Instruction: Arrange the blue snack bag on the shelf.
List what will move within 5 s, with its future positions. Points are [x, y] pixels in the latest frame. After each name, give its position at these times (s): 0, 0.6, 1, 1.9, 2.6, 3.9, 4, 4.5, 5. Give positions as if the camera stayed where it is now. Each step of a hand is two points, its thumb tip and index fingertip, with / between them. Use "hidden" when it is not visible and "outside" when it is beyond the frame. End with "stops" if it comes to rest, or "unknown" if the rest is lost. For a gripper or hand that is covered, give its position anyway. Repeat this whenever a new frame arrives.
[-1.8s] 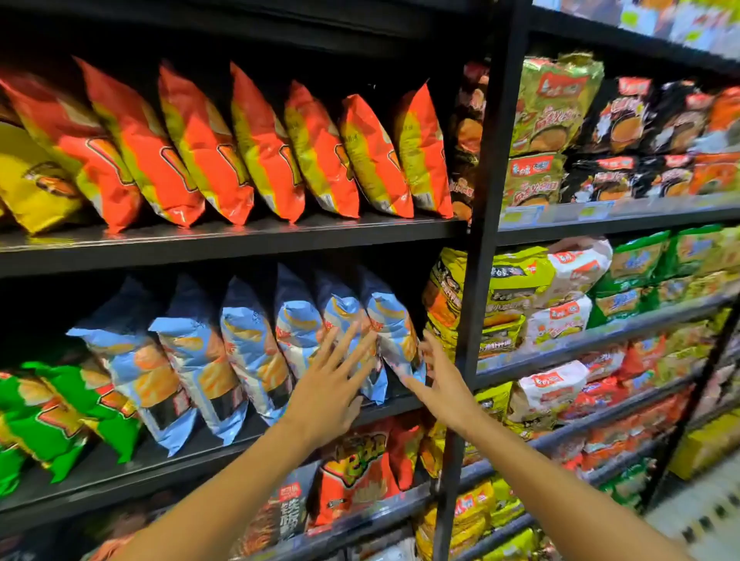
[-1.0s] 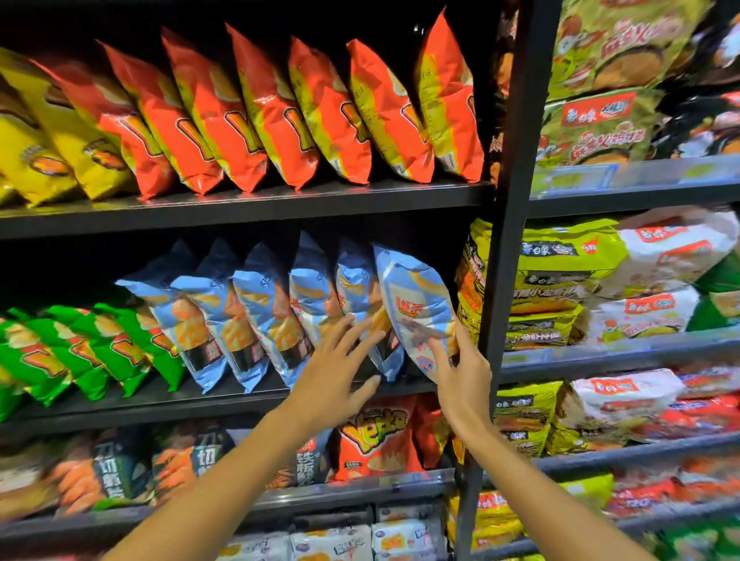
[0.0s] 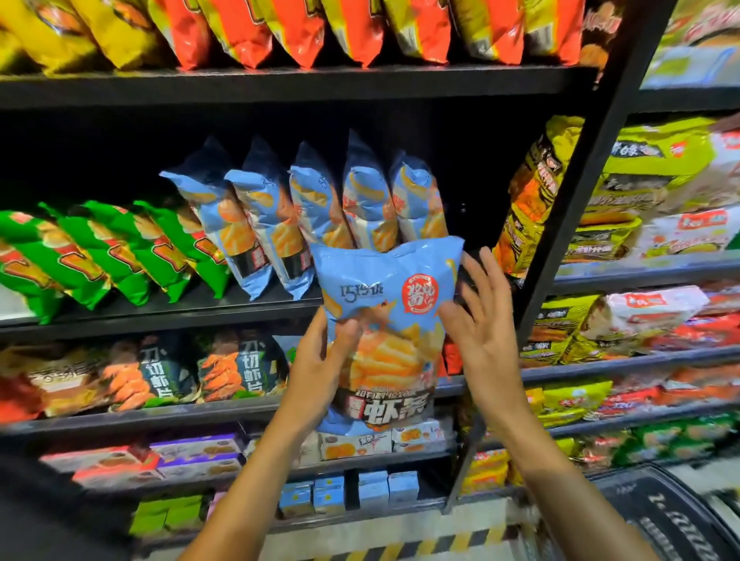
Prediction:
blue shrimp snack bag: [385, 333] [370, 372] [394, 390] [411, 408] [377, 393] [398, 346] [389, 346] [345, 340] [381, 337]
left hand: [356, 317]/[361, 299] [347, 324]/[336, 313] [374, 351]/[358, 332] [371, 350]/[369, 342] [325, 337]/[335, 324] [388, 429]/[361, 352] [392, 413]/[373, 353] [311, 358]/[334, 347] [339, 364]/[336, 330]
right hand: [438, 303]/[473, 252] [409, 336]/[420, 298] [431, 337]/[430, 327] [450, 332]/[440, 332] [398, 394]/[406, 333] [432, 343]/[425, 324] [425, 341]/[430, 317] [478, 337]/[408, 323] [401, 386]/[405, 331]

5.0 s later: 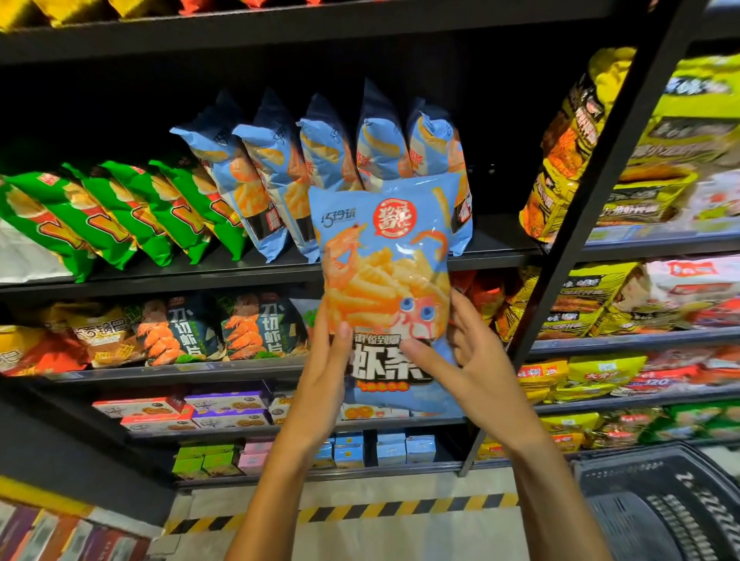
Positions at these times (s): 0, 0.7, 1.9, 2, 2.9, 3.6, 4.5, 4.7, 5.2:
blue shrimp snack bag: [387, 295] [453, 345] [408, 344] [411, 350] [401, 322] [405, 230] [519, 151] [513, 162] [528, 170]
left hand: [345, 322]/[344, 289] [433, 388]/[434, 320] [360, 312]/[396, 331] [353, 312]/[389, 324] [366, 366]/[401, 319] [415, 299]/[384, 230] [437, 198]/[454, 145] [434, 194]/[448, 147] [431, 195]/[447, 148]
right hand: [406, 345]/[414, 290] [531, 299]/[481, 308] [467, 324]/[448, 323] [475, 314]/[451, 331] [436, 333]/[444, 290] [456, 296]/[508, 238] [498, 186]/[540, 157] [491, 193]/[511, 185] [486, 210]/[510, 201]

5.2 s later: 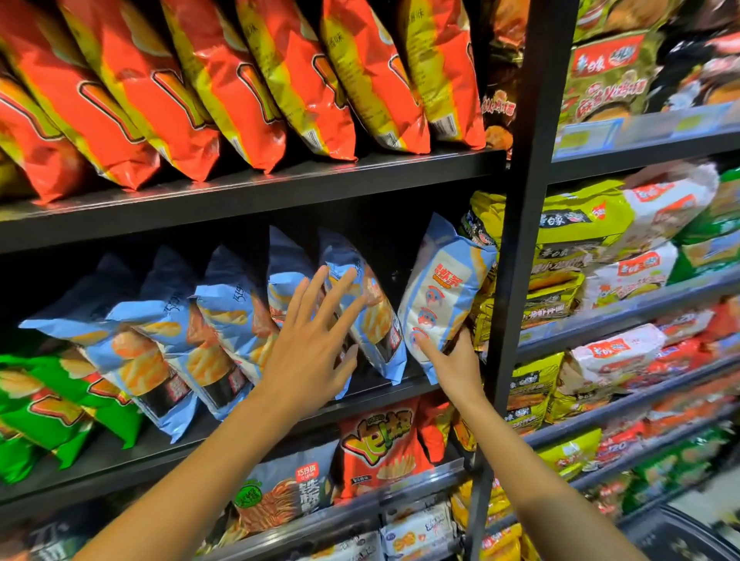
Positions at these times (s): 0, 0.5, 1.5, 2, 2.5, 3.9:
blue shrimp snack bag: [365, 307] [355, 294] [312, 429] [372, 520] [384, 539] [398, 554]
left hand: [356, 341]/[362, 293] [305, 342]/[304, 299] [317, 427]/[297, 390] [348, 536]/[355, 461] [356, 501]/[340, 468] [336, 459]/[357, 485]
right hand: [416, 336]/[437, 321] [345, 333]/[384, 285] [355, 510]/[371, 442] [405, 439]/[402, 408] [426, 469]/[420, 419] [440, 428]/[428, 467]

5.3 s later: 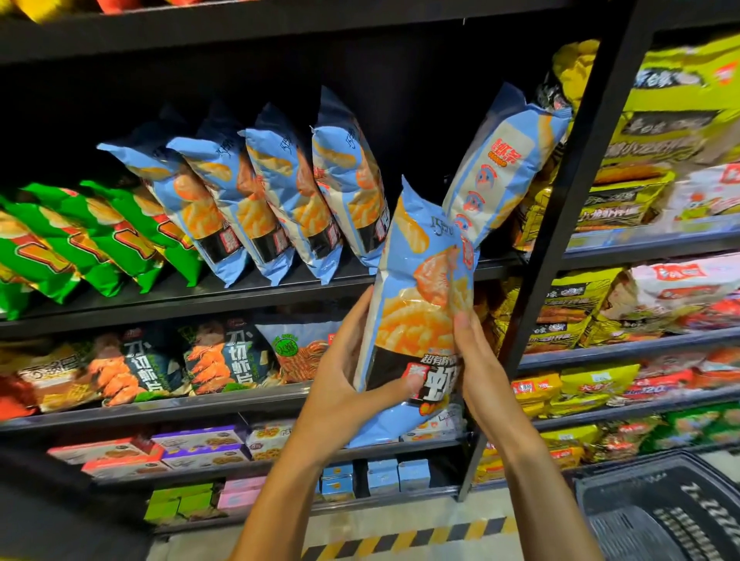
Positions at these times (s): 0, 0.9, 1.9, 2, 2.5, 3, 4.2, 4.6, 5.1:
blue shrimp snack bag: [419, 318] [417, 285] [480, 283] [476, 290] [460, 310] [450, 310] [433, 315] [446, 289] [433, 242]
left hand: [415, 376]/[385, 295] [382, 316]/[379, 289] [395, 329]/[384, 259] [424, 367]/[409, 264] [427, 354]/[416, 280] [436, 357]/[423, 306] [359, 289]/[397, 278] [385, 288]/[417, 271] [378, 249]/[366, 197]
right hand: [458, 312]/[449, 290] [485, 303]/[468, 268] [533, 285]/[513, 255] [519, 282]/[501, 259] [588, 268]/[514, 249] [488, 294]/[487, 291] [490, 278]/[468, 301] [536, 257]/[482, 258] [464, 269]/[465, 229]

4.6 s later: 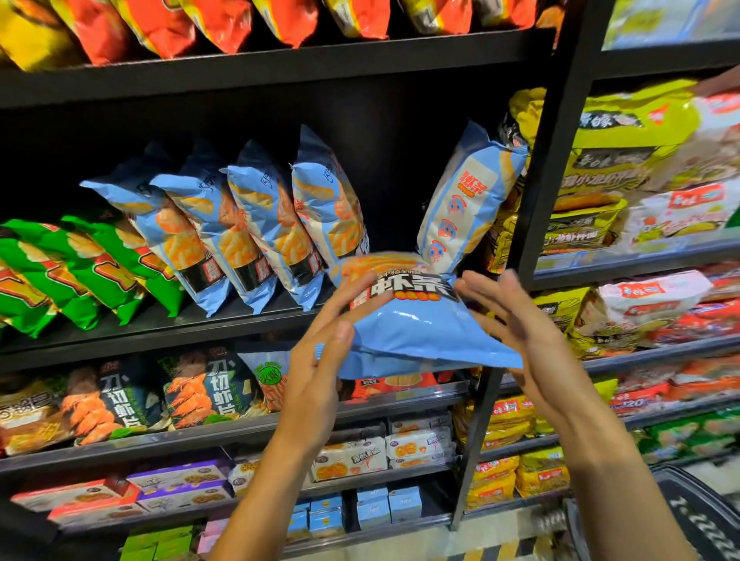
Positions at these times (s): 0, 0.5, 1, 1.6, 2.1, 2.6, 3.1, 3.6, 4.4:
blue shrimp snack bag: [410, 318] [402, 273] [389, 192] [416, 182] [418, 187] [390, 195] stops
blue shrimp snack bag: [330, 202] [330, 202] [330, 202] [330, 202] [330, 202] [330, 202] [286, 189] [266, 190] [218, 270]
left hand: [358, 317]/[391, 299] [351, 280]/[341, 230] [386, 253]/[366, 210] [424, 244]/[379, 199] [411, 259]/[385, 212] [355, 273]/[353, 226] [281, 289]/[289, 235] [299, 281]/[292, 221] [261, 283]/[256, 251]
right hand: [499, 284]/[451, 285] [435, 296]/[437, 257] [467, 245]/[488, 213] [450, 250]/[486, 231] [453, 249]/[486, 228] [403, 261]/[430, 219] [313, 228]/[349, 199] [339, 240]/[373, 200] [340, 278]/[368, 221]

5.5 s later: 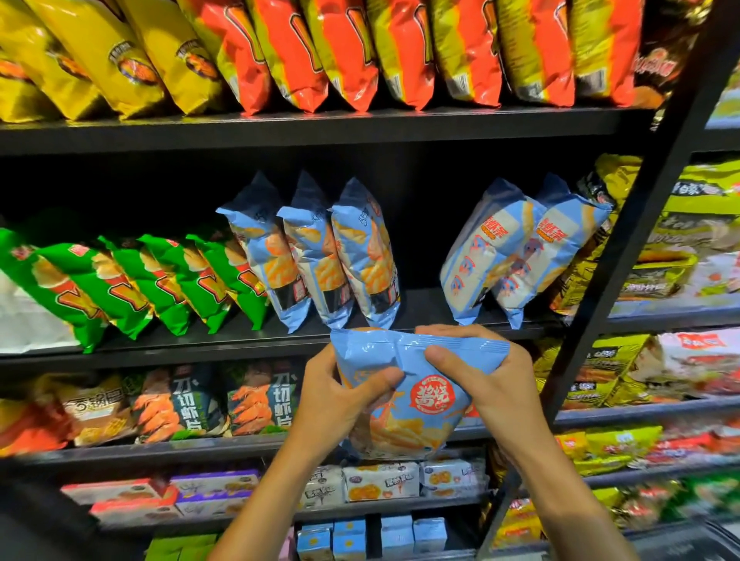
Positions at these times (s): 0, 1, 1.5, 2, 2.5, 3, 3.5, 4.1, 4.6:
blue shrimp snack bag: [414, 391] [413, 412] [405, 402] [405, 400] [430, 350] [412, 339] [415, 332] [380, 321] [373, 329]
left hand: [390, 373]/[382, 349] [384, 352]/[381, 346] [373, 342]/[377, 333] [366, 332]/[371, 325] [396, 397]/[377, 327] [390, 394]/[377, 335] [395, 422]/[380, 336] [347, 347]/[356, 326] [334, 337]/[342, 328]
right hand: [435, 355]/[431, 337] [434, 350]/[431, 340] [435, 360]/[426, 343] [464, 323]/[435, 311] [459, 328]/[457, 310] [436, 343]/[434, 316] [450, 322]/[435, 314] [470, 328]/[430, 302] [432, 344]/[413, 317]

